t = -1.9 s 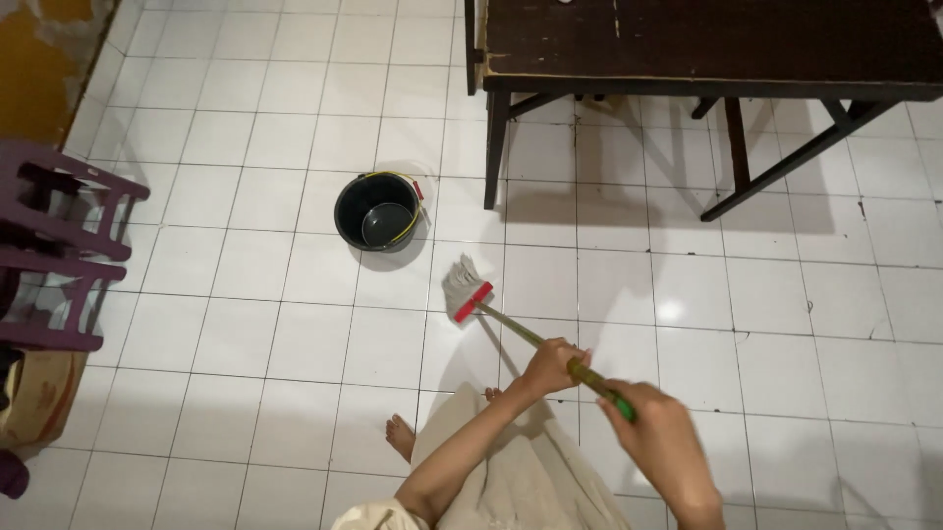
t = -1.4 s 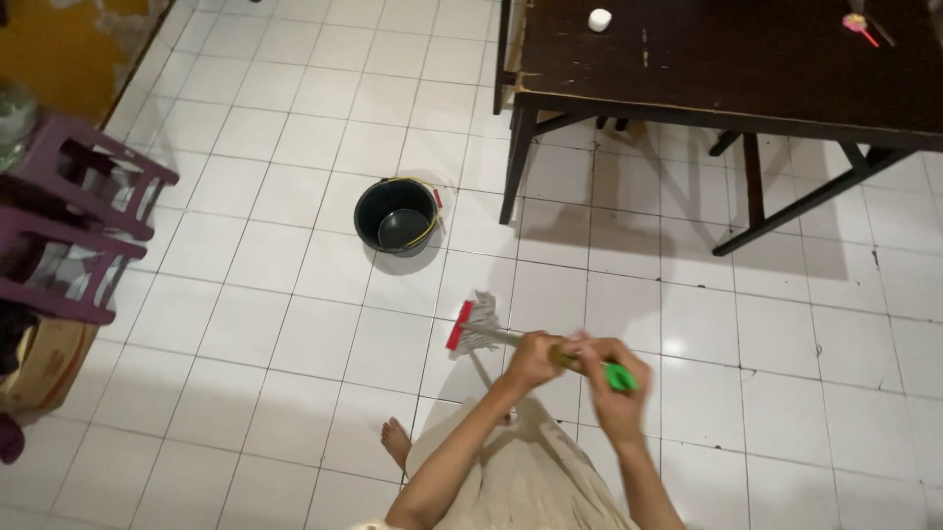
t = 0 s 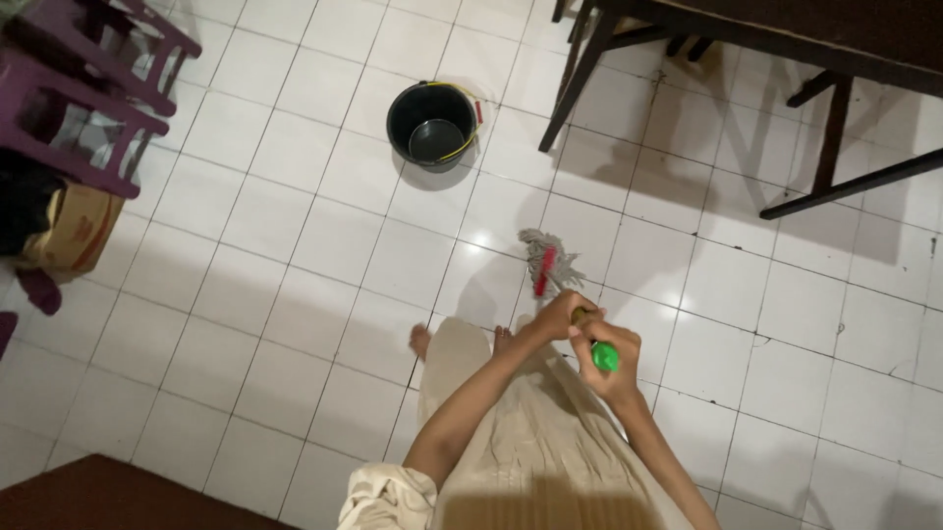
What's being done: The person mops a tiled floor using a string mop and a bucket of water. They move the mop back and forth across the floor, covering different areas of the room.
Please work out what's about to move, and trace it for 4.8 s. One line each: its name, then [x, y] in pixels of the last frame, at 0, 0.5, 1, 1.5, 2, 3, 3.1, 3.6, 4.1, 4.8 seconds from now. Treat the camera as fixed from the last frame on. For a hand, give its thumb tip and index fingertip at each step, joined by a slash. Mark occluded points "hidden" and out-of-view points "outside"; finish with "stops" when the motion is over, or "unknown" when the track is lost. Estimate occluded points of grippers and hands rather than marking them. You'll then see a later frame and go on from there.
string mop with red clamp and green handle: [560, 287] [408, 269] [415, 270] [603, 237] [569, 235] [546, 223] [580, 211] [630, 201] [475, 279] [404, 333]
left hand: [593, 339]/[591, 330] [467, 293]/[463, 286] [473, 293]/[473, 294] [639, 266]/[619, 282] [607, 272]/[596, 278] [585, 265]/[572, 272] [613, 253]/[597, 263] [647, 242]/[627, 252] [523, 298]/[522, 296] [470, 322]/[467, 322]
right hand: [572, 325]/[578, 354] [442, 282]/[453, 303] [474, 292]/[484, 315] [634, 285]/[647, 300] [610, 272]/[630, 291] [592, 285]/[615, 300] [610, 277]/[629, 292] [614, 275]/[633, 288] [531, 315]/[562, 324] [476, 332]/[498, 343]

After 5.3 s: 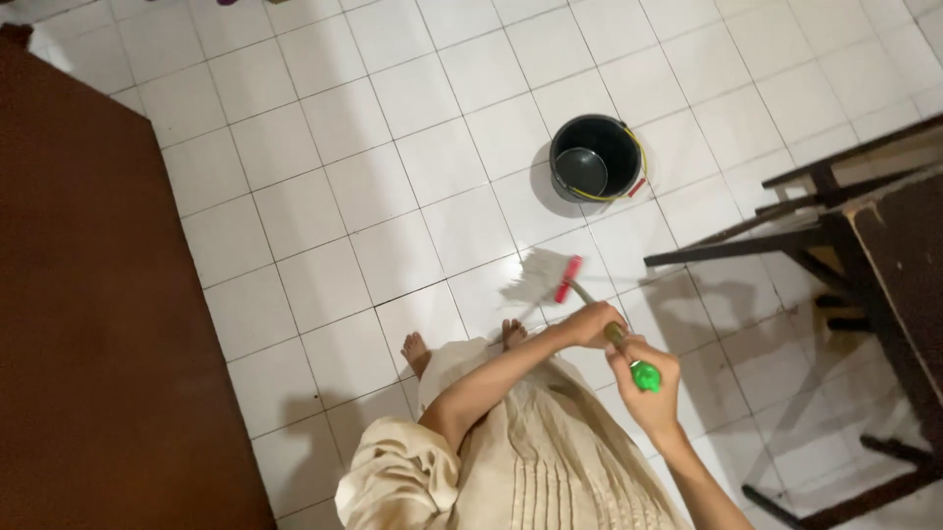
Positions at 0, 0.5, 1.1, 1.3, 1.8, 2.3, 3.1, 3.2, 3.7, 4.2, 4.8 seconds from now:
string mop with red clamp and green handle: [586, 299] [497, 300] [293, 349] [316, 339] [433, 266] [368, 279] [385, 237] [419, 213] [413, 184] [274, 206] [332, 104]
left hand: [616, 345]/[621, 344] [554, 321]/[546, 324] [361, 345]/[361, 348] [391, 329]/[396, 322] [490, 268]/[504, 267] [437, 292]/[432, 300] [461, 250]/[452, 254] [486, 229]/[477, 241] [466, 216]/[455, 230] [349, 217]/[347, 229] [378, 140]/[374, 156]
right hand: [609, 347]/[627, 379] [534, 340]/[563, 360] [345, 363]/[365, 376] [376, 348]/[382, 359] [459, 315]/[475, 333] [392, 314]/[418, 331] [423, 264]/[437, 280] [441, 251]/[457, 267] [408, 234]/[429, 243] [318, 204]/[335, 210] [284, 159]/[289, 158]

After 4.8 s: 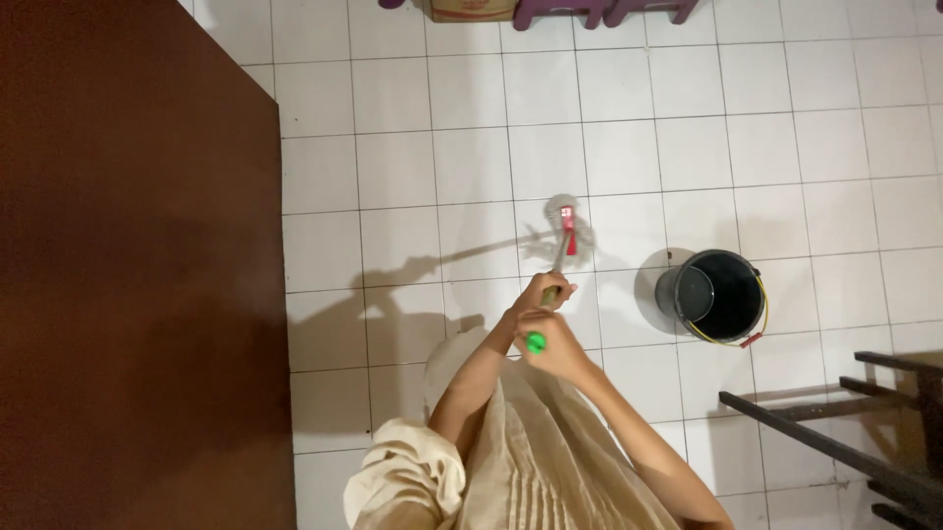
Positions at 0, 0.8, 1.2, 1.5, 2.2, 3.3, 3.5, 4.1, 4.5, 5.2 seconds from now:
string mop with red clamp and green handle: [558, 265] [427, 267] [575, 348] [684, 421] [497, 443] [516, 486] [477, 479] [403, 422] [557, 460] outside
left hand: [573, 290]/[564, 304] [475, 282]/[465, 292] [628, 377]/[617, 382] [709, 453]/[704, 452] [543, 448]/[537, 443] [564, 491]/[548, 501] [529, 482]/[524, 482] [459, 408]/[456, 415] [603, 472]/[603, 476] outside
right hand: [519, 336]/[533, 346] [479, 330]/[494, 349] [657, 432]/[664, 454] [714, 504]/outside outside outside outside [472, 500]/[485, 520] outside outside

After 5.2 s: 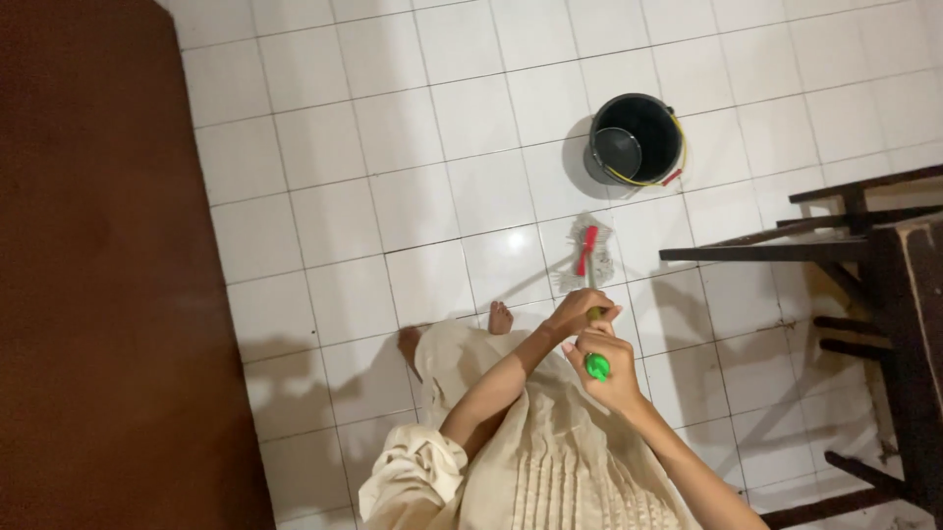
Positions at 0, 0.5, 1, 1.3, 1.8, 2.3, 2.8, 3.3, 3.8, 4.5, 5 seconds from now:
string mop with red clamp and green handle: [592, 283] [409, 307] [298, 336] [368, 345] [571, 354] [544, 360] [340, 398] [358, 391] [582, 365] [480, 367] [332, 366]
left hand: [620, 312]/[600, 322] [464, 323]/[455, 329] [367, 329]/[359, 344] [441, 351]/[433, 346] [616, 373]/[587, 379] [575, 385]/[557, 394] [401, 405]/[401, 399] [434, 384]/[424, 379] [611, 377]/[601, 390] [519, 374]/[508, 384] [392, 358]/[387, 367]
right hand: [565, 342]/[587, 370] [412, 381]/[443, 403] [327, 384]/[356, 404] [431, 403]/[432, 415] [588, 445]/[613, 475] [553, 457]/[579, 476] [368, 482]/[402, 492] [418, 450]/[438, 469] [571, 461]/[584, 475] [483, 461]/[506, 477] [359, 433]/[386, 447]

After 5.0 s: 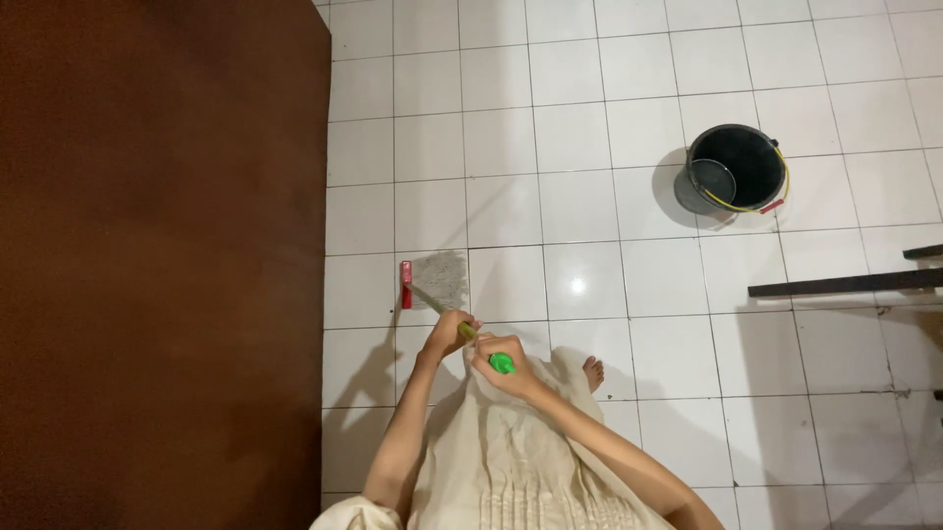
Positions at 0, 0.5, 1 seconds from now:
string mop with red clamp and green handle: [438, 306] [563, 304] [733, 283]
left hand: [482, 323]/[475, 332] [613, 332]/[601, 341] [756, 313]/[740, 326]
right hand: [466, 353]/[490, 372] [613, 361]/[637, 391] [732, 336]/[756, 360]

